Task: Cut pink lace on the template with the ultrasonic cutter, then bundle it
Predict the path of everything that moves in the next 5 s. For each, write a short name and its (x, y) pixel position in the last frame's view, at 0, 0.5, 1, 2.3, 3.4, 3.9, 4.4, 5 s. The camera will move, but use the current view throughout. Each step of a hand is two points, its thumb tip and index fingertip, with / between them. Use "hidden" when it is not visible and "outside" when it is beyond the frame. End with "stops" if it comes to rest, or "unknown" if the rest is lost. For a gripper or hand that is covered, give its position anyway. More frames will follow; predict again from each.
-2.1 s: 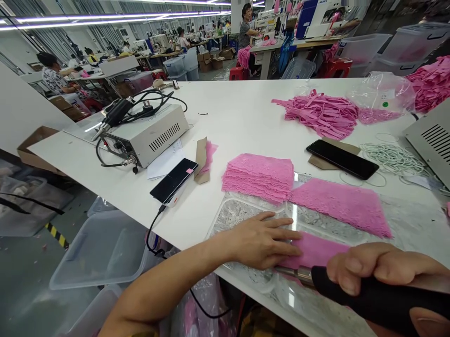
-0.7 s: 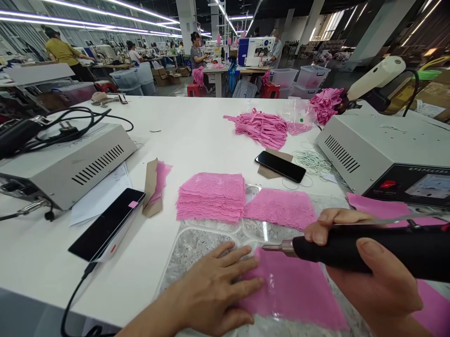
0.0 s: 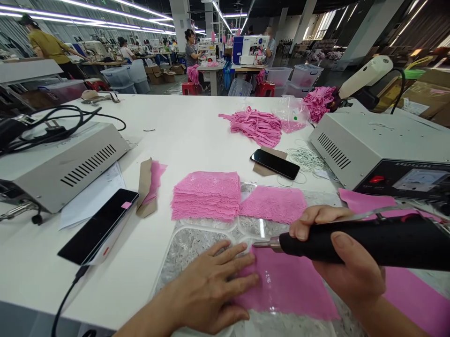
black handheld ultrasonic cutter: (362, 243) (359, 247) (337, 257) (315, 287) (405, 257) (413, 254) (449, 256) outside
left hand: (253, 319)/(261, 279) (251, 325)/(256, 285) outside/(242, 308) outside/(238, 330) (242, 308)/(256, 287) (254, 300)/(267, 271) (255, 297)/(268, 270) (256, 296)/(264, 269)
right hand: (334, 230)/(323, 223) (358, 233)/(340, 224) (336, 243)/(320, 235) (332, 276)/(311, 262) (403, 236)/(397, 233) (377, 237)/(365, 229) (427, 239)/(401, 232) (425, 234)/(408, 230)

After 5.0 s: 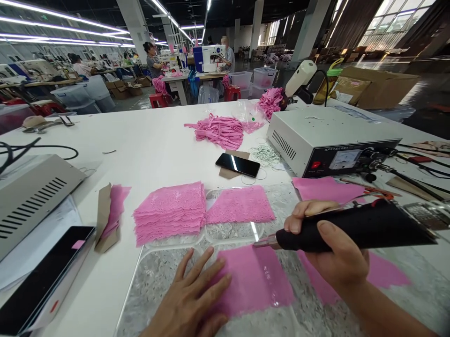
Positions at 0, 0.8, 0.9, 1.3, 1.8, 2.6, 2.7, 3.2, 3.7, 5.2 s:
black handheld ultrasonic cutter: (352, 229) (391, 221) (392, 220) (385, 219) (412, 231) (430, 243) (436, 248) (441, 252) outside outside
left hand: (223, 308)/(230, 277) outside/(292, 292) outside/(292, 293) outside/(292, 293) (285, 318)/(292, 293) outside/(294, 294) outside/(294, 294) outside/(294, 294) (334, 331)/(316, 285) (358, 330)/(343, 296)
right hand: (320, 219)/(313, 216) (354, 211)/(338, 208) (354, 211)/(338, 207) (347, 210)/(335, 209) (377, 220)/(360, 216) (397, 234)/(376, 233) (404, 242)/(380, 239) (393, 243)/(373, 240) (424, 209)/(408, 208) (423, 213)/(400, 210)

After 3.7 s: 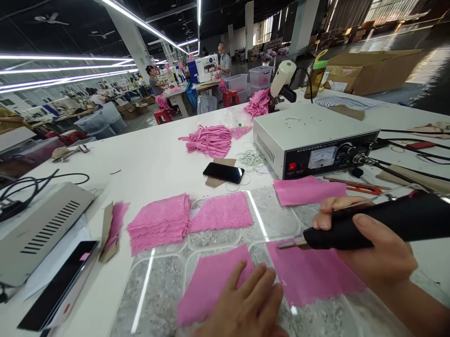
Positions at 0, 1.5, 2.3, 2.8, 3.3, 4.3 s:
black handheld ultrasonic cutter: (376, 225) (373, 225) (378, 234) (383, 233) outside outside
left hand: (289, 334)/(280, 289) (321, 334)/(310, 300) (313, 330)/(313, 314) (317, 326)/(312, 310) (284, 278)/(286, 257) (289, 281)/(286, 258)
right hand: (351, 214)/(343, 213) (349, 218)/(335, 216) (356, 229)/(342, 228) (360, 225)/(345, 226) (442, 204)/(426, 203) (436, 206)/(422, 203)

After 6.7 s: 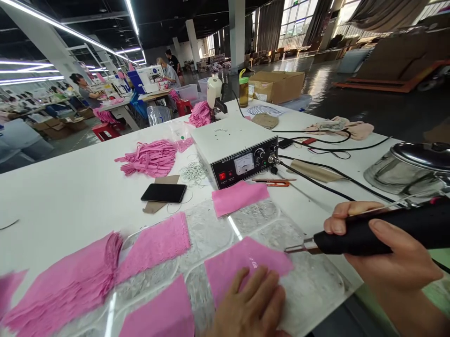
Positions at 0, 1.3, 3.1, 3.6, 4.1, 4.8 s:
black handheld ultrasonic cutter: (387, 232) (352, 234) (336, 226) (331, 256) (324, 293) hidden
pink lace panel with mesh layer: (243, 267) (243, 267) (243, 267) (238, 269) (196, 299) outside
left hand: outside/(280, 290) (319, 331)/(302, 284) (321, 323)/(301, 284) (289, 276)/(286, 271) (169, 266)/(169, 277) outside
right hand: (369, 221)/(360, 217) (336, 225)/(334, 222) (319, 215)/(314, 215) unknown

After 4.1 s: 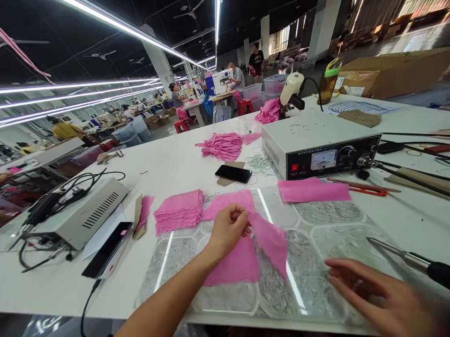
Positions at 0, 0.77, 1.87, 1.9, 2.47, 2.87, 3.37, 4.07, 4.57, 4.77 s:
pink lace panel with mesh layer: (236, 262) (236, 262) (230, 255) (227, 254) hidden hidden hidden hidden hidden hidden
pink lace panel with mesh layer: (269, 240) (220, 260) (225, 252) (222, 251) (178, 205) (184, 204) (180, 215) (174, 213) stops
pink lace piece: hidden hidden hidden hidden hidden hidden hidden (228, 207) (228, 214) (224, 233)
left hand: (250, 211)/(248, 218) (195, 268)/(195, 273) (189, 259)/(196, 261) (187, 251)/(194, 253) (162, 210)/(162, 204) (168, 198)/(167, 195) (168, 211)/(169, 209) (217, 222)/(215, 221) (210, 214)/(209, 218) (200, 247)/(201, 252)

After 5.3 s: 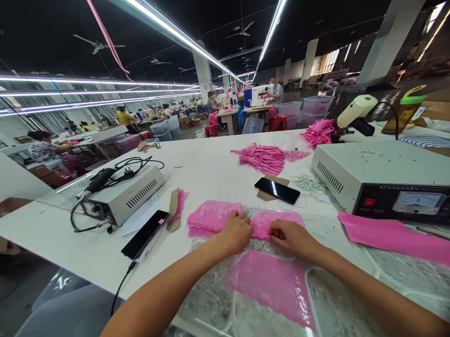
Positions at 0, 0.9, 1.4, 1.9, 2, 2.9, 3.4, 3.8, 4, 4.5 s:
pink lace piece: (274, 223) (276, 224) (275, 224) (283, 223) (299, 227) outside outside stops
plain pink mesh piece: hidden hidden hidden hidden hidden (405, 230) (395, 228) (398, 229) (399, 229) (407, 230)
left hand: (253, 236)/(250, 230) (253, 235)/(251, 227) (266, 230)/(259, 223) (277, 216)/(276, 215) (292, 230)/(285, 223) (370, 324)/(376, 333) (358, 231)/(355, 223) (356, 231)/(353, 223) (356, 230)/(353, 222) (372, 233)/(364, 226)
right hand: (265, 235)/(270, 237) (257, 234)/(258, 231) (265, 225)/(267, 226) (274, 213)/(275, 210) (288, 209)/(288, 207) outside (378, 234)/(381, 236) (372, 236)/(376, 239) (369, 234)/(371, 234) (370, 229)/(374, 234)

